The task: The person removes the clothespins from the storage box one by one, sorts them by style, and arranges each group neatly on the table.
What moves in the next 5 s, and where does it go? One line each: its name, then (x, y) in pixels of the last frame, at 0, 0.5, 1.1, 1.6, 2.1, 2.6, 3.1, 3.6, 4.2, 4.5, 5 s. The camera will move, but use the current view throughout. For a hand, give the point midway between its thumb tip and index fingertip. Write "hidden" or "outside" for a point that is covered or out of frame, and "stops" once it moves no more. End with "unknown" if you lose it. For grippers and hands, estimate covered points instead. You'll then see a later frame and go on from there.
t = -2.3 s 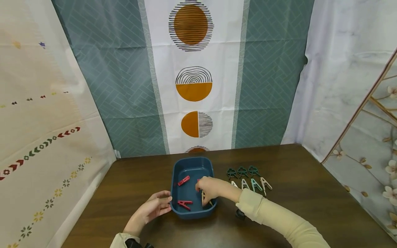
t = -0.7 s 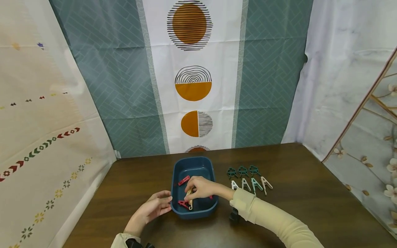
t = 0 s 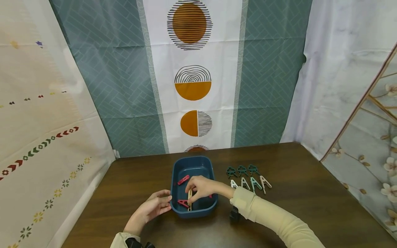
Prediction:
yellow clothespin: (190, 199) (195, 198) (197, 189) (216, 180) (239, 177) (260, 178) (274, 180) stops
right hand: (185, 199) (191, 200) (195, 189) (213, 180) (236, 176) (257, 176) (272, 179) (271, 180) (244, 171) (229, 170) (205, 180)

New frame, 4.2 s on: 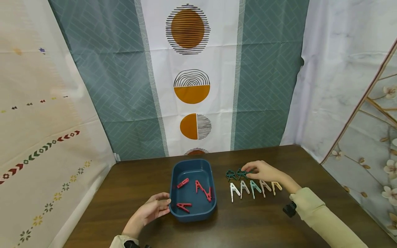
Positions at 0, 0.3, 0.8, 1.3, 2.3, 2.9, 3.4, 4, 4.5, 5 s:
red clothespin: (184, 207) (184, 207) (184, 207) (184, 207) (185, 203) (201, 187) (217, 185) (235, 201) (239, 210) (240, 213)
right hand: (243, 173) (228, 173) (204, 183) (188, 200) (182, 205) (196, 190) (212, 187) (230, 203) (232, 213) (217, 194)

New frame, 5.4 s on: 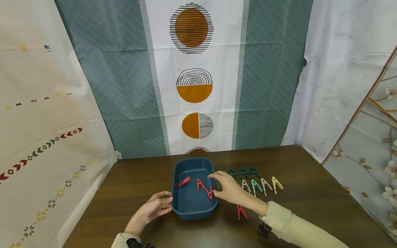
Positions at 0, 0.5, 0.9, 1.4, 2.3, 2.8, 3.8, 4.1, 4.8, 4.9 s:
red clothespin: (200, 185) (200, 185) (199, 184) (198, 185) (196, 183) (209, 181) (252, 206) (254, 211) stops
right hand: (209, 184) (196, 182) (194, 186) (193, 187) (190, 185) (201, 182) (245, 209) (247, 214) (238, 199) (234, 195)

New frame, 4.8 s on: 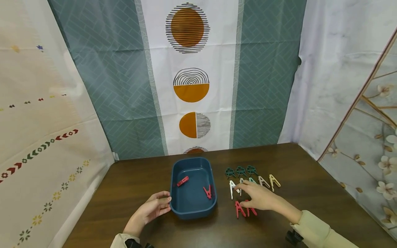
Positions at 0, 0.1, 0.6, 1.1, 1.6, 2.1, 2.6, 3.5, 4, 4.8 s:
red clothespin: (182, 181) (182, 181) (182, 181) (182, 181) (184, 188) (185, 188) (200, 177) (257, 206) hidden hidden
right hand: (236, 197) (232, 193) (212, 183) (191, 181) (185, 189) (185, 190) (199, 181) (251, 202) (201, 193) (193, 195)

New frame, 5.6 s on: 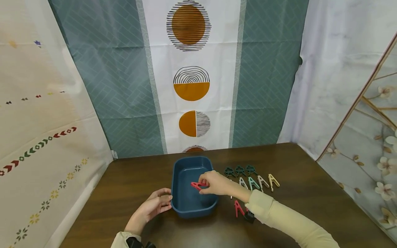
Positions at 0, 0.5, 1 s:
red clothespin: (198, 185) (223, 182) (250, 193)
right hand: (197, 190) (221, 187) (249, 199)

